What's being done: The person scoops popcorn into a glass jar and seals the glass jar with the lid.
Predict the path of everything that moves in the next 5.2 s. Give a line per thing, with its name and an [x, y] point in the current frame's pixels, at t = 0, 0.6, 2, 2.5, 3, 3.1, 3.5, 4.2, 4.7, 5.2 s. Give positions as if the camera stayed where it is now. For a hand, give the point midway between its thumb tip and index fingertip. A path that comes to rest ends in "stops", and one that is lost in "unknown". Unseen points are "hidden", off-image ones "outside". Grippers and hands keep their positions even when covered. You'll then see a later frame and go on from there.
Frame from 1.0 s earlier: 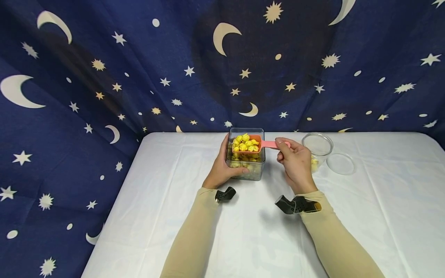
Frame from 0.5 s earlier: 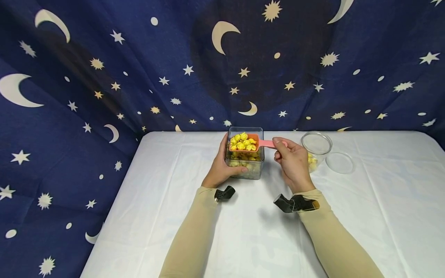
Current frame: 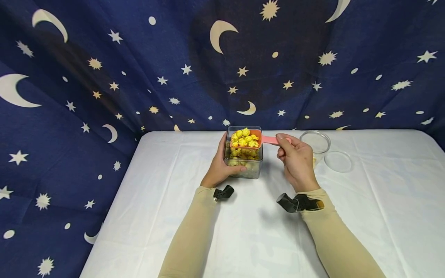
pink plastic scoop: [259, 139] [266, 135] [295, 131] [313, 132] [325, 135] [328, 135] [336, 135] [343, 138] [346, 139] [348, 139]
right hand: [285, 135] [294, 132] [325, 126] [344, 129] [358, 133] [362, 133] [370, 132] [377, 134] [382, 133] [386, 134]

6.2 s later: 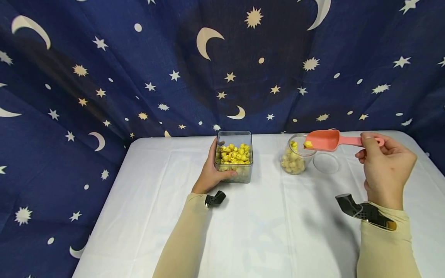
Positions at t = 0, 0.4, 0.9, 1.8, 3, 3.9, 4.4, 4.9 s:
pink plastic scoop: [334, 140] [335, 138] [323, 133] [298, 135] [250, 140] [241, 139] [237, 138] [236, 142]
right hand: [371, 134] [374, 133] [355, 133] [329, 133] [264, 129] [241, 135] [244, 135] [243, 142]

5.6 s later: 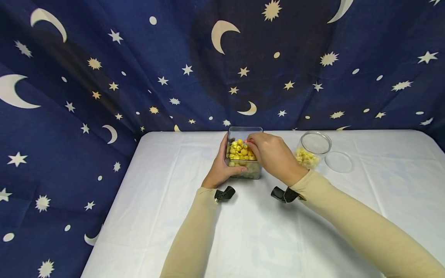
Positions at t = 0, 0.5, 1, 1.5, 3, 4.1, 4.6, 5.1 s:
right hand: [256, 143] [259, 139] [262, 140] [261, 143] [264, 140] [269, 136] [270, 139] [275, 138]

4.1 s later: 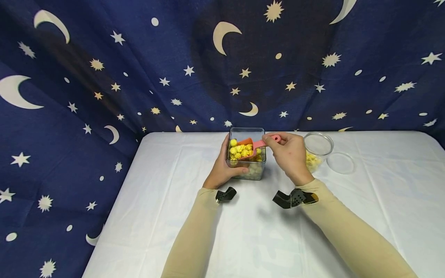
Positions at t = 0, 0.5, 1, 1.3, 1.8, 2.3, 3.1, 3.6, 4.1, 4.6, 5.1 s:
pink plastic scoop: [251, 147] [251, 150] [254, 147] [252, 148] [257, 147] [258, 147] [258, 148] [256, 146] [258, 147] [260, 147] [263, 146]
right hand: [271, 137] [272, 140] [277, 139] [274, 140] [281, 140] [283, 141] [282, 141] [279, 141] [282, 143] [284, 144] [287, 143]

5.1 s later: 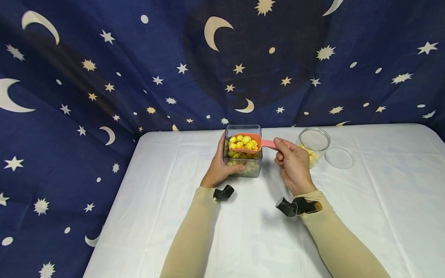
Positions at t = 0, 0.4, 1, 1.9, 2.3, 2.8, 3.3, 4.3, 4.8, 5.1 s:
pink plastic scoop: [259, 143] [259, 143] [263, 140] [283, 133] [302, 128] [316, 127] [330, 126] [344, 129] [347, 131] [348, 131]
right hand: [283, 139] [283, 139] [289, 136] [311, 130] [331, 126] [345, 125] [362, 123] [377, 124] [382, 124] [384, 124]

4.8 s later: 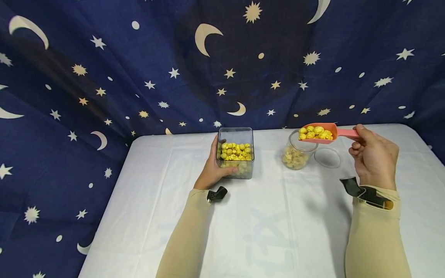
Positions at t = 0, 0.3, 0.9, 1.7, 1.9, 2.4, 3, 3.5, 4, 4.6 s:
pink plastic scoop: [334, 132] [334, 132] [338, 133] [340, 132] [340, 131] [322, 128] [296, 131] [277, 135] [261, 136] [246, 139]
right hand: [365, 125] [367, 125] [373, 124] [376, 124] [376, 123] [358, 120] [329, 125] [306, 127] [289, 127] [262, 129]

